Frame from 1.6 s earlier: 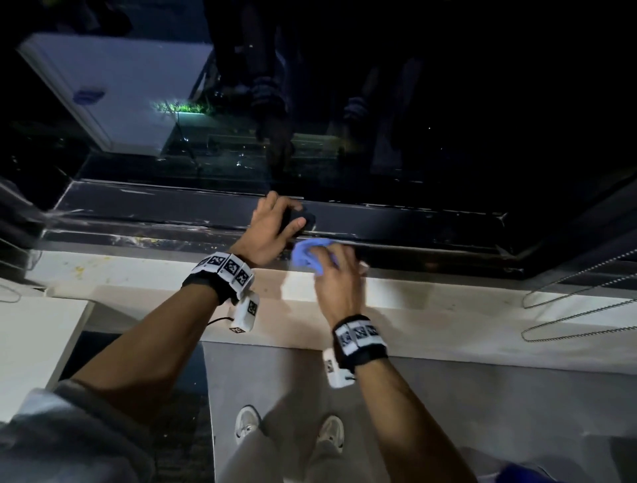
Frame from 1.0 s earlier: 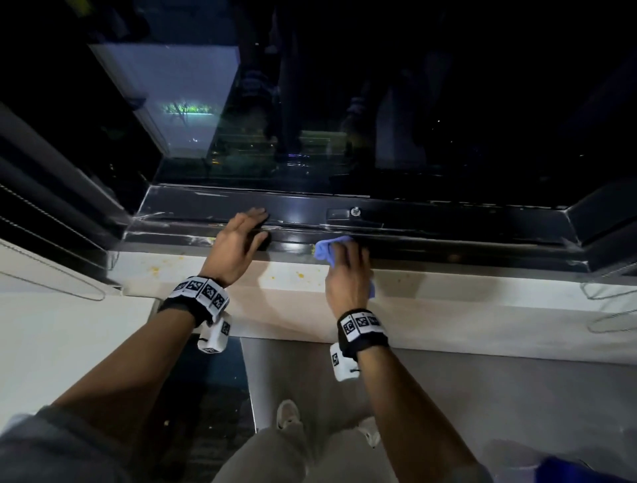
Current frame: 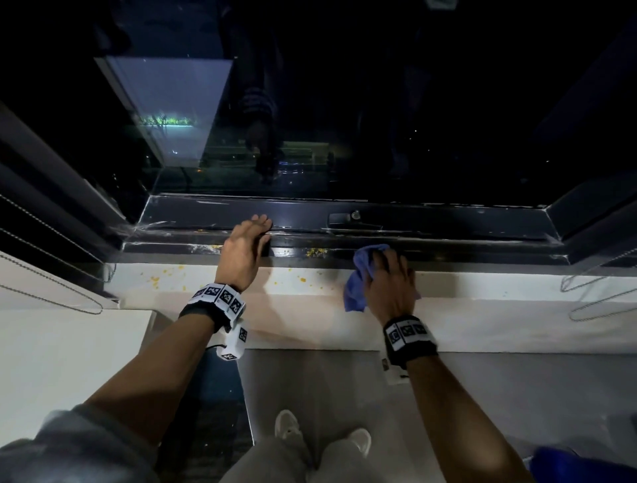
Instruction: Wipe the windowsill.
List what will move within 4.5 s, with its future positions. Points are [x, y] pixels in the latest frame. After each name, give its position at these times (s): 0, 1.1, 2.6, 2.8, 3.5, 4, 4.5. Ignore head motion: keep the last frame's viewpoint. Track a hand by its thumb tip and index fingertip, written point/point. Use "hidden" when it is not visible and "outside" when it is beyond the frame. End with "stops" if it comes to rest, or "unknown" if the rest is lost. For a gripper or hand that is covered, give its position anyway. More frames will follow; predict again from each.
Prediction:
blue cleaning cloth: [363, 275] [336, 257] [322, 274] [285, 259] [264, 268] [151, 273] [134, 262]
left hand: [265, 236]/[267, 222] [257, 236]/[268, 222] [230, 235]/[232, 226] [230, 235]/[234, 225] [227, 247]/[231, 232] [147, 262]/[145, 258] [134, 275]/[123, 252]
right hand: [366, 279]/[377, 264] [333, 280]/[337, 259] [324, 281]/[328, 256] [287, 280]/[282, 256] [268, 270]/[267, 245] [164, 280]/[158, 260] [211, 228]/[211, 224]

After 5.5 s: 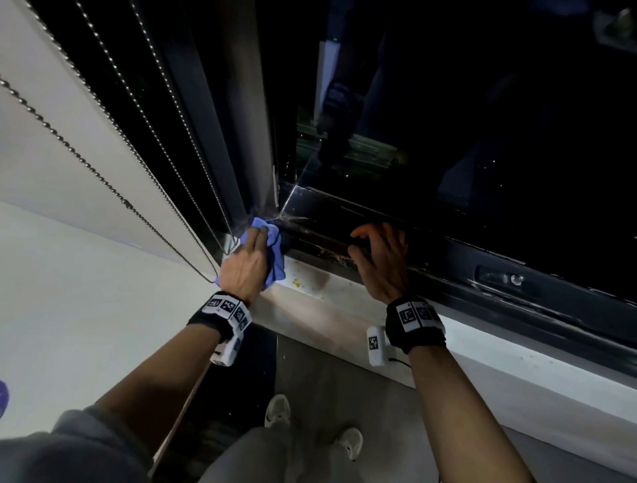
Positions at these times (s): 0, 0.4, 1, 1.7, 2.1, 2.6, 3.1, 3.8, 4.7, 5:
blue cleaning cloth: [267, 251] [323, 273] [328, 272] [366, 288] [396, 302] [430, 338] [436, 291] [464, 319] [465, 317] [420, 297]
left hand: [257, 261]/[259, 234] [313, 281]/[320, 258] [320, 284]/[325, 264] [358, 289]/[363, 272] [396, 300]/[399, 284] [431, 323]/[424, 311] [395, 304]/[404, 291] [379, 312]/[387, 283] stops
right hand: [353, 250]/[355, 240] [357, 249]/[355, 240] [384, 264]/[391, 232] [423, 267]/[407, 241] [454, 297]/[434, 265] [468, 344]/[465, 321] [438, 297]/[432, 281] [444, 320]/[436, 300] [452, 326]/[461, 304] [416, 310]/[410, 290]

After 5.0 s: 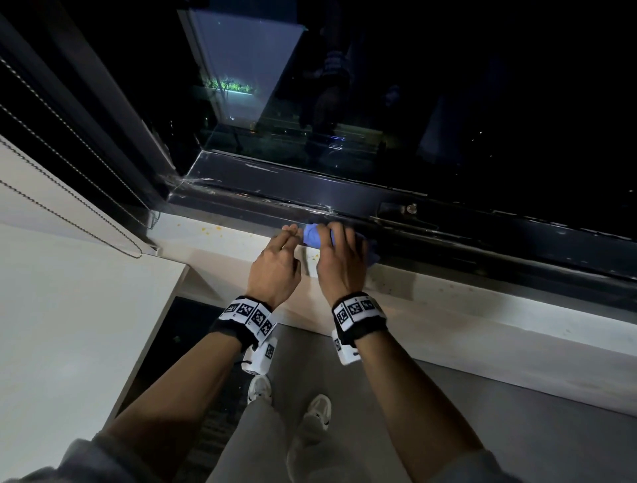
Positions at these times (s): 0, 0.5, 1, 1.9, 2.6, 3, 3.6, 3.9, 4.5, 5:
blue cleaning cloth: [328, 240] [421, 257] [341, 244] [297, 254] [303, 189] [210, 158] [209, 177] [206, 176] [201, 166] [197, 159]
left hand: [290, 262]/[300, 236] [289, 265]/[299, 234] [288, 267]/[300, 236] [269, 259]/[276, 234] [202, 175]/[208, 208] [198, 192]/[202, 210] [184, 175]/[187, 205] [181, 169]/[185, 199] [183, 197]/[188, 201] [181, 187]/[185, 197]
right hand: [324, 252]/[320, 235] [427, 272]/[426, 252] [322, 258]/[318, 234] [308, 245]/[294, 233] [278, 187]/[280, 170] [203, 177]/[202, 164] [202, 168]/[199, 174] [195, 150]/[190, 143] [199, 167]/[203, 175] [206, 182]/[202, 179]

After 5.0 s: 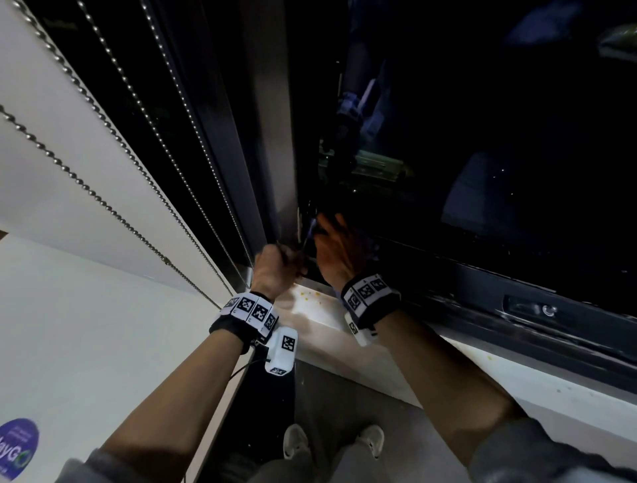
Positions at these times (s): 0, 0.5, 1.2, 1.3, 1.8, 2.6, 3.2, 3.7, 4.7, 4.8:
blue cleaning cloth: [317, 231] [314, 232] [316, 293] [322, 283] [318, 275] [324, 278] [314, 286] [311, 282] [384, 277] [363, 281]
left hand: [297, 257]/[302, 269] [302, 250]/[303, 271] [287, 266]/[298, 271] [288, 268]/[299, 271] [298, 256]/[301, 269] [295, 251]/[297, 266] [295, 259]/[298, 264] [298, 255]/[299, 266] [291, 260]/[293, 274] [284, 271]/[288, 285]
right hand: [324, 255]/[319, 251] [316, 241]/[312, 234] [310, 257]/[314, 263] [321, 238]/[320, 242] [324, 237]/[322, 227] [324, 246]/[319, 233] [307, 262]/[308, 260] [315, 280]/[310, 245] [402, 292]/[386, 269] [365, 289]/[357, 274]

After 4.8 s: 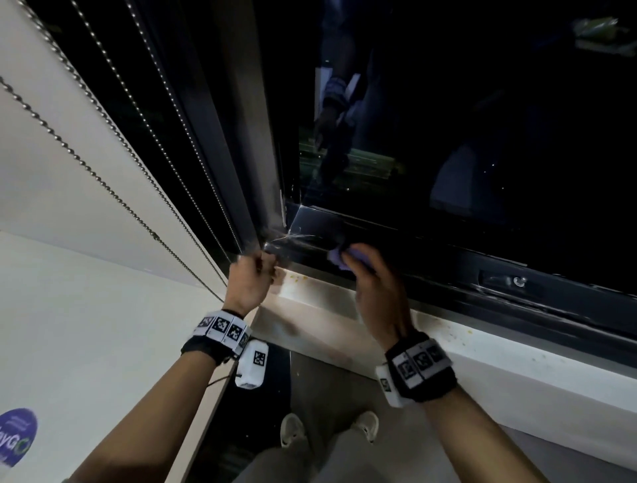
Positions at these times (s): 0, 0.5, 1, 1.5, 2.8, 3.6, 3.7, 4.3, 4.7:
blue cleaning cloth: [345, 259] [263, 256] [293, 284] [297, 279] [377, 307] [431, 330] [435, 320] [442, 337] [449, 353]
left hand: [271, 254]/[276, 267] [247, 299]/[251, 294] [262, 311]/[266, 302] [281, 307]/[281, 294] [351, 328]/[343, 297] [419, 279]/[421, 255] stops
right hand: [347, 266]/[340, 253] [279, 272]/[269, 251] [290, 298]/[297, 275] [291, 300]/[288, 285] [387, 333]/[379, 306] [433, 345]/[422, 328] [447, 343]/[436, 324] [435, 375]/[433, 332] [453, 387]/[441, 350]

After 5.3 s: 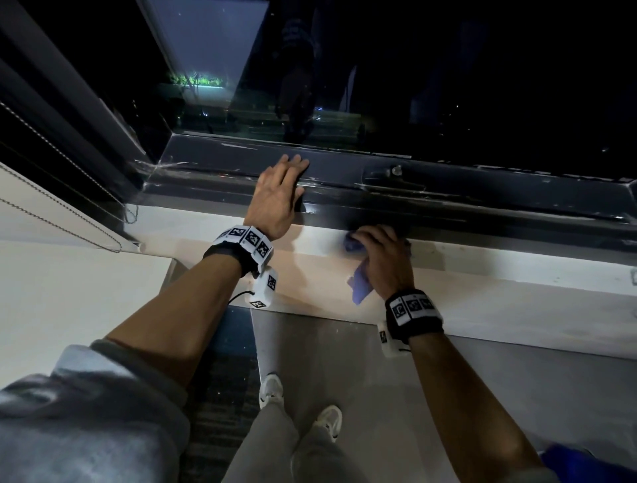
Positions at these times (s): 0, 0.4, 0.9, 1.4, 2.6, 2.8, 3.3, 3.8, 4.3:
blue cleaning cloth: [364, 261] [370, 259] [361, 270] [379, 273] [412, 262] [419, 276] [456, 258] [451, 273] [480, 274]
left hand: [299, 185]/[302, 162] [298, 186]/[299, 163] [297, 188]/[302, 161] [316, 188]/[315, 161] [340, 223]/[343, 176] [364, 198]/[359, 169] [420, 183]/[412, 176] stops
right hand: [363, 264]/[357, 240] [374, 267]/[361, 244] [360, 278]/[348, 262] [388, 268]/[376, 247] [412, 279]/[401, 251] [430, 285]/[412, 262] [462, 273]/[442, 248] [461, 292]/[435, 268] [486, 262]/[474, 255]

